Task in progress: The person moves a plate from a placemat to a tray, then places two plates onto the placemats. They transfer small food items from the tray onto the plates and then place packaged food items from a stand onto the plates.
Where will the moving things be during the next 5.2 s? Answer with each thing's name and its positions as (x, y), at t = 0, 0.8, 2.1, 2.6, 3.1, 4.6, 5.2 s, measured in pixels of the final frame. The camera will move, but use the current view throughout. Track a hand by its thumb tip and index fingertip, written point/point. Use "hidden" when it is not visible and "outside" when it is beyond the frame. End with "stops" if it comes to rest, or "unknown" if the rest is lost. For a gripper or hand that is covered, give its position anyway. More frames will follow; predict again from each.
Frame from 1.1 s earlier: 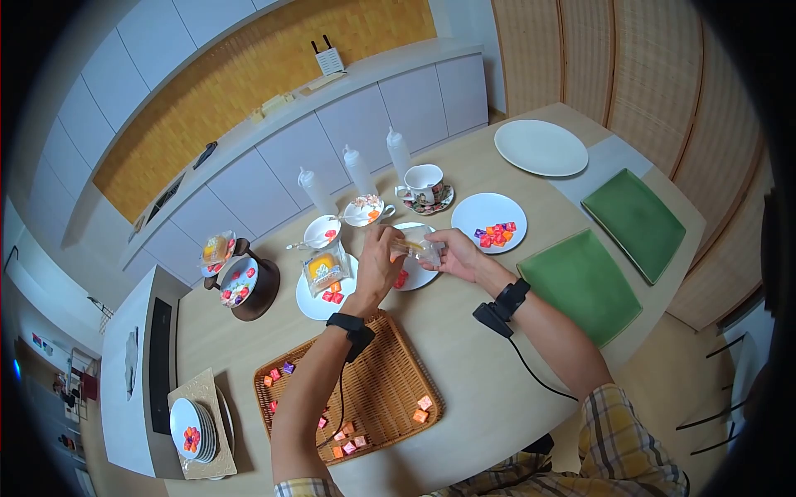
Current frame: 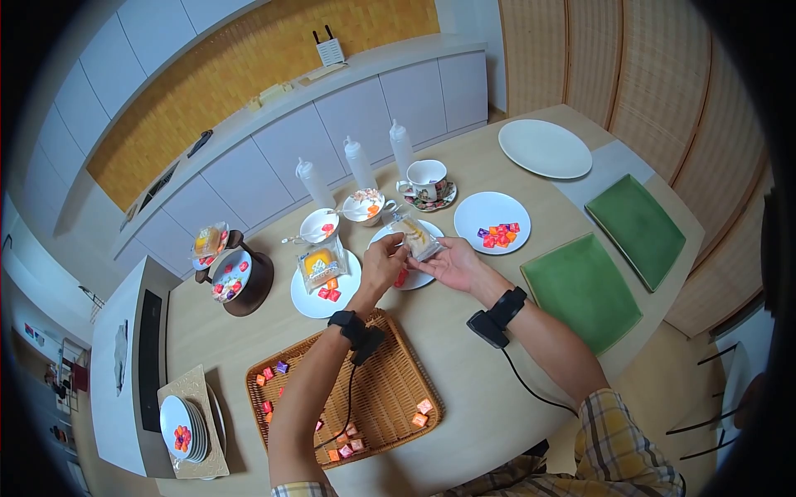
left hand: (406, 246)/(401, 236) (416, 260)/(395, 235) (409, 257)/(390, 236) (385, 255)/(367, 235) (318, 286)/(316, 278) (236, 385)/(234, 371) (247, 404)/(237, 385)
right hand: (438, 239)/(418, 244) (431, 254)/(437, 255) (423, 264)/(433, 253) (429, 253)/(438, 237) (461, 265)/(454, 262) (248, 258)/(249, 260) (232, 229)/(234, 226)

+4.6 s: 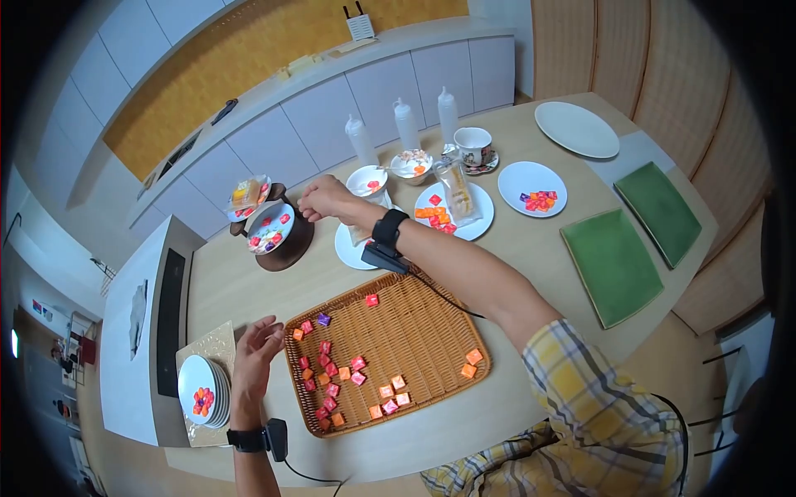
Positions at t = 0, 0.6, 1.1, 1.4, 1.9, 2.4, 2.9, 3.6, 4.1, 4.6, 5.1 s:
yellow cake in clear wrapper: (247, 193) (247, 193) (246, 194) (246, 193) (244, 192) (241, 183) (238, 170) (478, 193) (540, 161) (529, 167) (527, 168)
left hand: (282, 333)/(277, 319) (285, 358)/(275, 338) (295, 361)/(288, 341) (295, 358)/(290, 336) (296, 361)/(290, 340) (297, 362)/(289, 341) (281, 316)/(268, 300) (462, 200)/(467, 188) (526, 213)/(507, 198) (507, 246)/(493, 233) (506, 249)/(493, 237)
right hand: (302, 201)/(303, 204) (278, 179)/(279, 177) (259, 176)/(262, 177) (260, 175)/(263, 172) (254, 173)/(257, 173) (250, 162)/(252, 164) (252, 144)/(255, 145) (494, 164)/(489, 142) (540, 153)/(542, 145) (530, 161)/(537, 159) (529, 162)/(534, 156)

